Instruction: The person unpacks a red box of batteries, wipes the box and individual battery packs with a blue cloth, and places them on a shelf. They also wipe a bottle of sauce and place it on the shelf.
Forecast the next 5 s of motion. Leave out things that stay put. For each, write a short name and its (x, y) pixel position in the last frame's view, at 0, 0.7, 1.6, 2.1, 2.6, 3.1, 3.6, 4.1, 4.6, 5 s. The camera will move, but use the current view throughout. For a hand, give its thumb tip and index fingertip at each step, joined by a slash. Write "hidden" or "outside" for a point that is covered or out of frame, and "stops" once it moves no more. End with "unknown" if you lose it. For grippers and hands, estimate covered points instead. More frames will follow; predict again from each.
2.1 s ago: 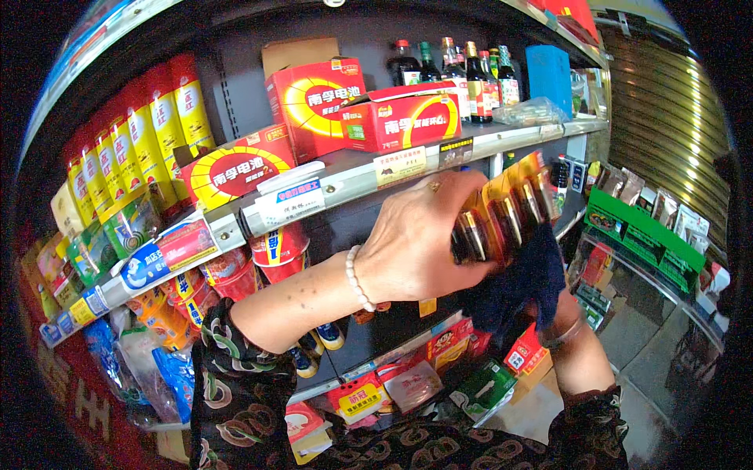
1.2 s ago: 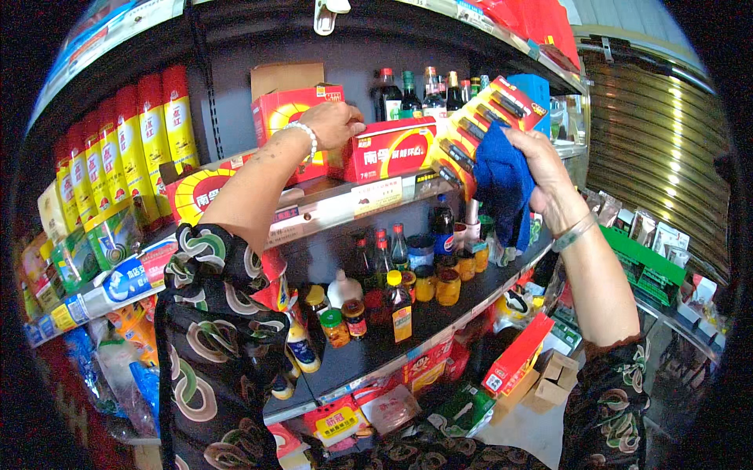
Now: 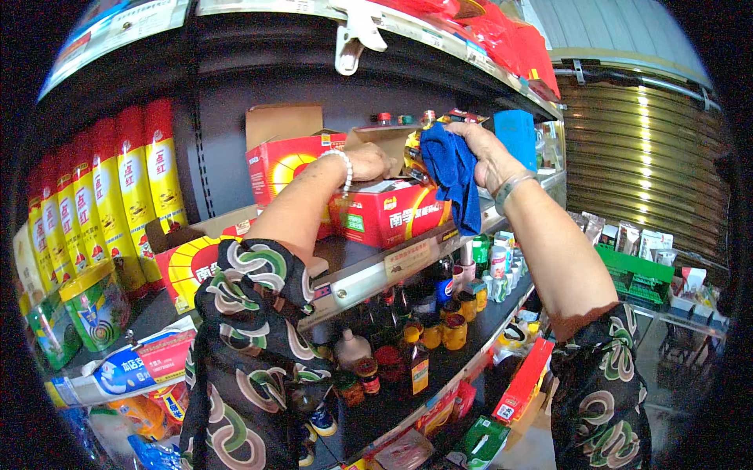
red and yellow battery blister pack: (426, 146) (495, 147) (504, 166) (526, 168) (473, 156) (479, 132) (448, 105) (467, 95) (536, 147) (562, 166)
blue cloth: (452, 174) (519, 188) (524, 209) (538, 215) (500, 189) (495, 180) (479, 150) (494, 147) (556, 199) (583, 218)
low red battery box with flip lid: (393, 211) (407, 207) (396, 209) (403, 207) (406, 209) (400, 210) (400, 211) (390, 210) (398, 204) (413, 195)
left hand: (396, 168)/(380, 178) (412, 183)/(423, 180) (373, 169)/(370, 168) (390, 182)/(411, 172) (397, 189)/(418, 181) (399, 197)/(422, 166) (381, 199)/(397, 183) (335, 163)/(328, 153) (359, 178)/(346, 175) (364, 180)/(368, 163)
right hand: (442, 126)/(432, 134) (514, 135)/(501, 142) (520, 161)/(511, 162) (540, 166)/(531, 164) (494, 139)/(484, 141) (491, 134)/(481, 125) (460, 121)/(453, 105) (482, 100)/(478, 85) (548, 156)/(542, 141) (575, 174)/(570, 160)

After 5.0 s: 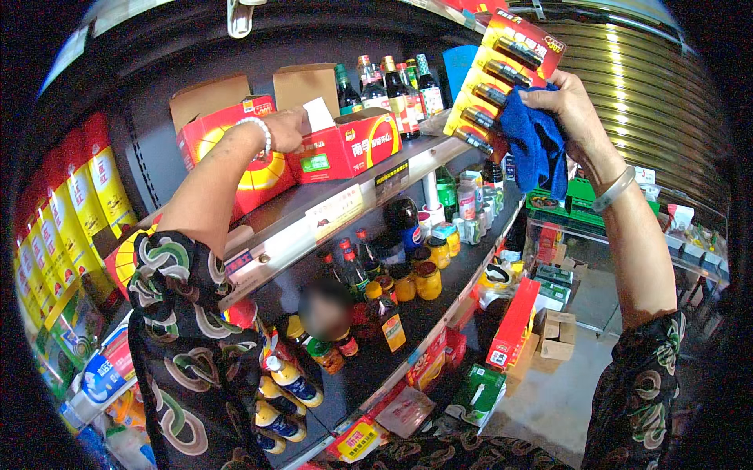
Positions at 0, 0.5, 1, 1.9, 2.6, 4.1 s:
red and yellow battery blister pack: (501, 87) (531, 90) (540, 111) (545, 105) (563, 128) (550, 133)
blue cloth: (535, 143) (557, 151) (562, 170) (565, 164) (578, 185) (568, 192)
left hand: (291, 141)/(296, 123) (290, 119)/(298, 118) (294, 122)/(301, 122) (312, 118)/(307, 119) (284, 141)/(289, 125) (287, 130)/(293, 118)
right hand: (518, 94)/(511, 80) (545, 105)/(537, 91) (557, 124)/(550, 108) (563, 122)/(556, 103) (578, 142)/(572, 123) (567, 153)/(560, 131)

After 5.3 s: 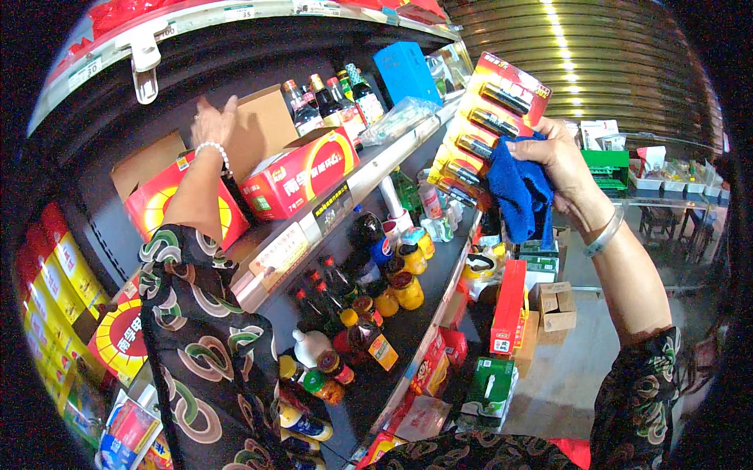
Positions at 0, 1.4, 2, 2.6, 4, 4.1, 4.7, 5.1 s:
red and yellow battery blister pack: (487, 132) (97, 214) (123, 293) (112, 266) hidden hidden hidden hidden
blue cloth: (521, 190) (232, 259) (333, 213) (305, 226) (312, 260) (326, 254) (389, 244) (380, 277)
low red battery box with flip lid: (300, 174) (216, 224) stops
left hand: (233, 96)/(208, 96) (82, 231)/(90, 227) (115, 302)/(123, 289) (114, 275)/(108, 253) (134, 298)/(131, 293) (132, 278)/(134, 266) (125, 272)/(124, 276) (120, 331)/(109, 315)
right hand: (510, 146)/(500, 122) (182, 196)/(187, 204) (309, 154)/(303, 150) (267, 196)/(246, 165) (277, 231)/(263, 198) (286, 226)/(273, 193) (371, 212)/(349, 182) (362, 239)/(342, 207)

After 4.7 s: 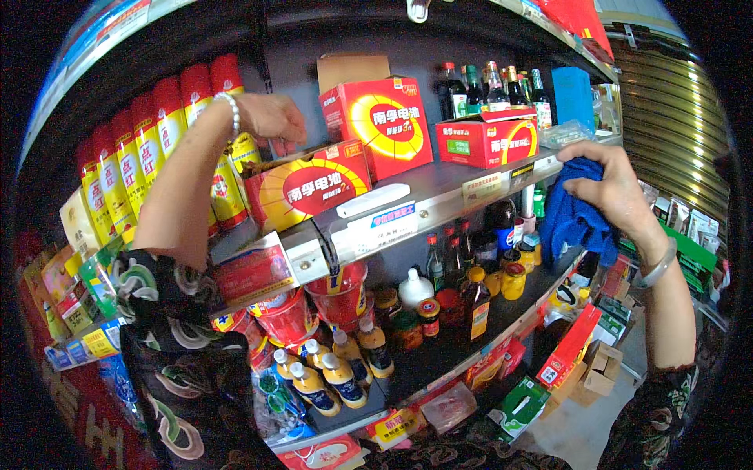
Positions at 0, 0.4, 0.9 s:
blue cloth: (576, 214) (565, 233) (615, 282)
left hand: (303, 141)/(294, 145) (267, 189)/(259, 171) (353, 177)/(358, 135)
right hand: (575, 187)/(568, 161) (566, 201)/(560, 174) (618, 250)/(616, 224)

